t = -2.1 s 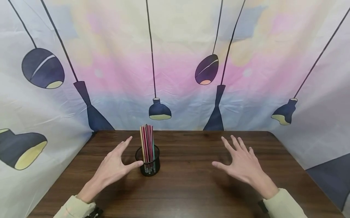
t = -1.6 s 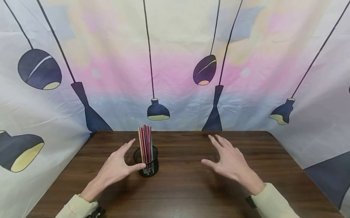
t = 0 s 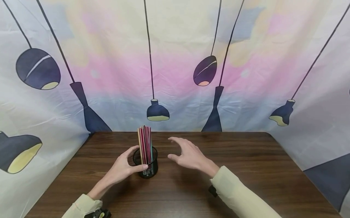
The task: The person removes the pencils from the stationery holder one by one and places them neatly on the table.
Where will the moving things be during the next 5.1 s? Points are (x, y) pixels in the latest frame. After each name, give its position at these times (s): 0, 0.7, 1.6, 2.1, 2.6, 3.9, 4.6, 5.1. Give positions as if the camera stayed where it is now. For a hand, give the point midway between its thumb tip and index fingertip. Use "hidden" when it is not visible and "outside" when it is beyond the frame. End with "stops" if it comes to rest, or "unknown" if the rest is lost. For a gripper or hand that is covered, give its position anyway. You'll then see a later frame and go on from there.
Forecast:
teal pencil: (151, 150) (151, 150) (151, 150) (151, 150) (152, 150) (153, 149) (156, 144) (155, 139)
right hand: (163, 148) (152, 146) (147, 145) (145, 145) (145, 145) (146, 144) (149, 138) (149, 134)

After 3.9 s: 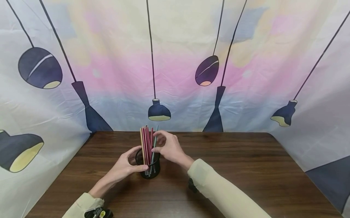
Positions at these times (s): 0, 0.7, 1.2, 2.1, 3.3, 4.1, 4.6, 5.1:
teal pencil: (154, 148) (157, 144) (157, 139) (164, 124) (175, 151) (174, 157) (173, 158) (172, 161)
right hand: (147, 143) (150, 138) (150, 133) (159, 117) (169, 143) (167, 150) (167, 151) (166, 154)

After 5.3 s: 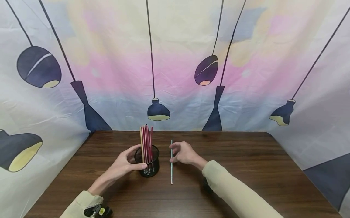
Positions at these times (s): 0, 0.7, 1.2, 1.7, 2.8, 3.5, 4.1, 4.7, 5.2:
right hand: (165, 155) (164, 158) (163, 159) (163, 160) (164, 160) (165, 157) (165, 152) (160, 149) (152, 147)

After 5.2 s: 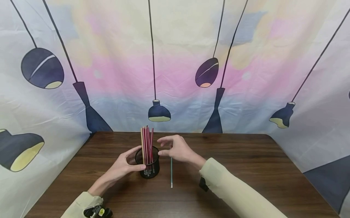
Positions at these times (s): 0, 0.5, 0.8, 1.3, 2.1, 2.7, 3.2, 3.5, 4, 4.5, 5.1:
red pencil: (151, 148) (151, 148) (151, 148) (151, 148) (152, 149) (154, 148) (155, 145) (156, 144) (155, 139) (157, 135) (165, 131)
right hand: (152, 148) (147, 147) (146, 146) (144, 147) (145, 148) (145, 146) (147, 142) (148, 137) (148, 133) (150, 128) (157, 124)

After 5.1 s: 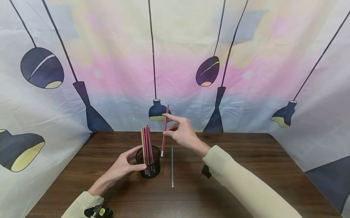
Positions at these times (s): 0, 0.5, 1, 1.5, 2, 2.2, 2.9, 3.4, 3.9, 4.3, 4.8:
red pencil: (165, 130) (175, 142) (178, 151) (178, 159) (178, 161) (178, 163) (178, 165) stops
right hand: (157, 124) (168, 135) (170, 145) (171, 151) (172, 155) (172, 155) (171, 158) (170, 159) stops

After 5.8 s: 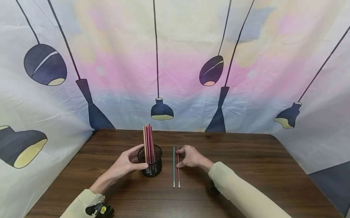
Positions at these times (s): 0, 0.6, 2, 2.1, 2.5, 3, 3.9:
right hand: (172, 160) (172, 160) (164, 152) (164, 151) (160, 149) (155, 148) (148, 146)

